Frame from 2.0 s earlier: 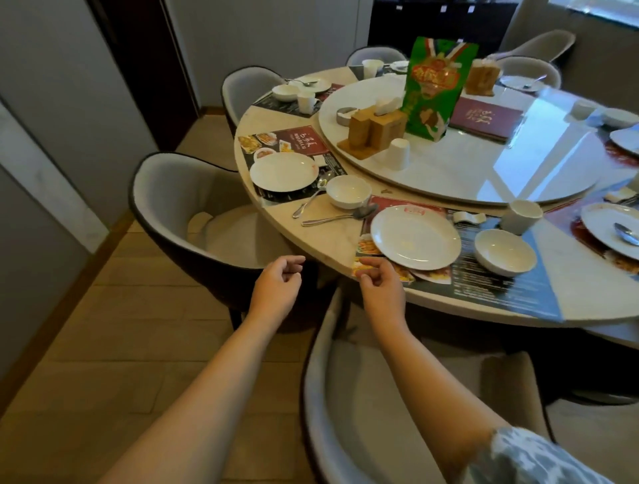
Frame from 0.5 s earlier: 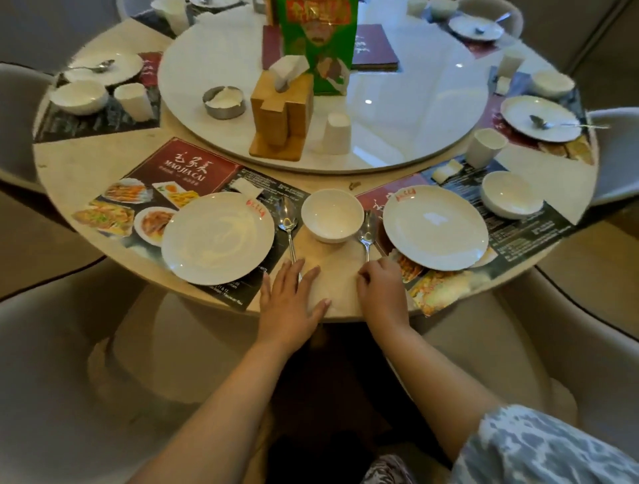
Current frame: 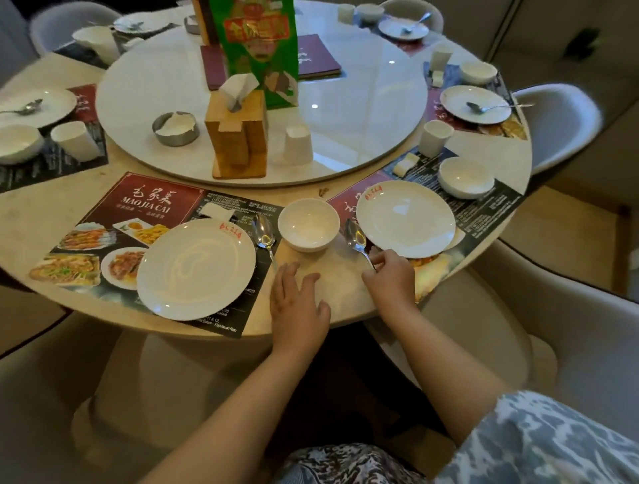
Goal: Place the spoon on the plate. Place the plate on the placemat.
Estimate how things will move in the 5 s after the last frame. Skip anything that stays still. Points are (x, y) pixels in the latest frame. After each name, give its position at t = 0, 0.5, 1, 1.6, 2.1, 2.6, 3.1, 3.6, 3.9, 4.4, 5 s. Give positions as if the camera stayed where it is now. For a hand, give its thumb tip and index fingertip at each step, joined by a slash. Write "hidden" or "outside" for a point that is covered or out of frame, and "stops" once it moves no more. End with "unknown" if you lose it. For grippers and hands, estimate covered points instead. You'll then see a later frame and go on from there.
metal spoon: (363, 252) (417, 230) (413, 229) (428, 233) stops
white plate with red logo: (197, 268) (197, 268) (197, 268) (197, 268) (200, 268) (146, 248) (122, 228) stops
metal spoon: (269, 245) (269, 245) (269, 245) (269, 245) (269, 245) (269, 245) (269, 245) (269, 245) (269, 245) (269, 245) (239, 250)
left hand: (324, 297)/(318, 273) (391, 249)/(391, 226) (389, 245)/(391, 226) (266, 280)/(279, 271) (165, 298)/(148, 271) (101, 283)/(95, 260) (75, 259)/(72, 238) (109, 258)/(110, 239) (207, 274)/(215, 265) (279, 259)/(263, 259) (236, 261)/(235, 268)
right hand: (370, 272)/(371, 263) (430, 237)/(428, 235) (426, 237)/(426, 233) (305, 276)/(298, 274) (249, 277)/(253, 259) (195, 245)/(199, 232) (171, 226)/(173, 216) (184, 232)/(179, 226) (248, 254)/(236, 251) (309, 295)/(305, 271) (278, 293)/(273, 267)

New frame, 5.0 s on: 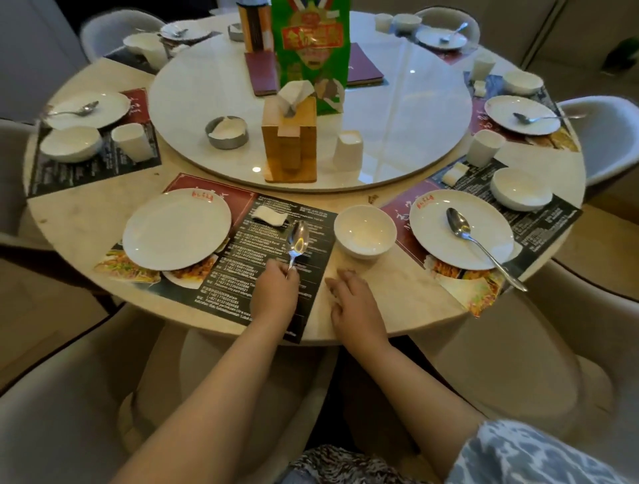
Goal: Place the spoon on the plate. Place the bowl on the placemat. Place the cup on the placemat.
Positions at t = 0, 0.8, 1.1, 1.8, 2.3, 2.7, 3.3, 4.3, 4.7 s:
metal spoon: (294, 254) (172, 249) (171, 254) (173, 264) stops
small white bowl: (364, 232) (364, 232) (364, 232) (364, 232) (357, 232) (280, 248) (260, 256) (251, 260) (251, 260)
small white cup: (348, 151) (348, 151) (348, 151) (348, 151) (348, 151) (348, 151) (348, 151) (347, 143) (330, 163)
left hand: (293, 265)/(291, 272) (169, 267)/(165, 261) (172, 271)/(161, 258) (303, 239)/(309, 232) (335, 240)/(331, 224) (255, 253)/(250, 246) (239, 254)/(230, 238) (338, 182)/(335, 169) (312, 167)/(315, 170)
right hand: (334, 299)/(328, 273) (245, 277)/(234, 257) (243, 278)/(232, 258) (346, 239)/(339, 224) (382, 245)/(366, 223) (308, 248)/(290, 228) (287, 242)/(274, 224) (346, 146)/(344, 121) (332, 175)/(345, 149)

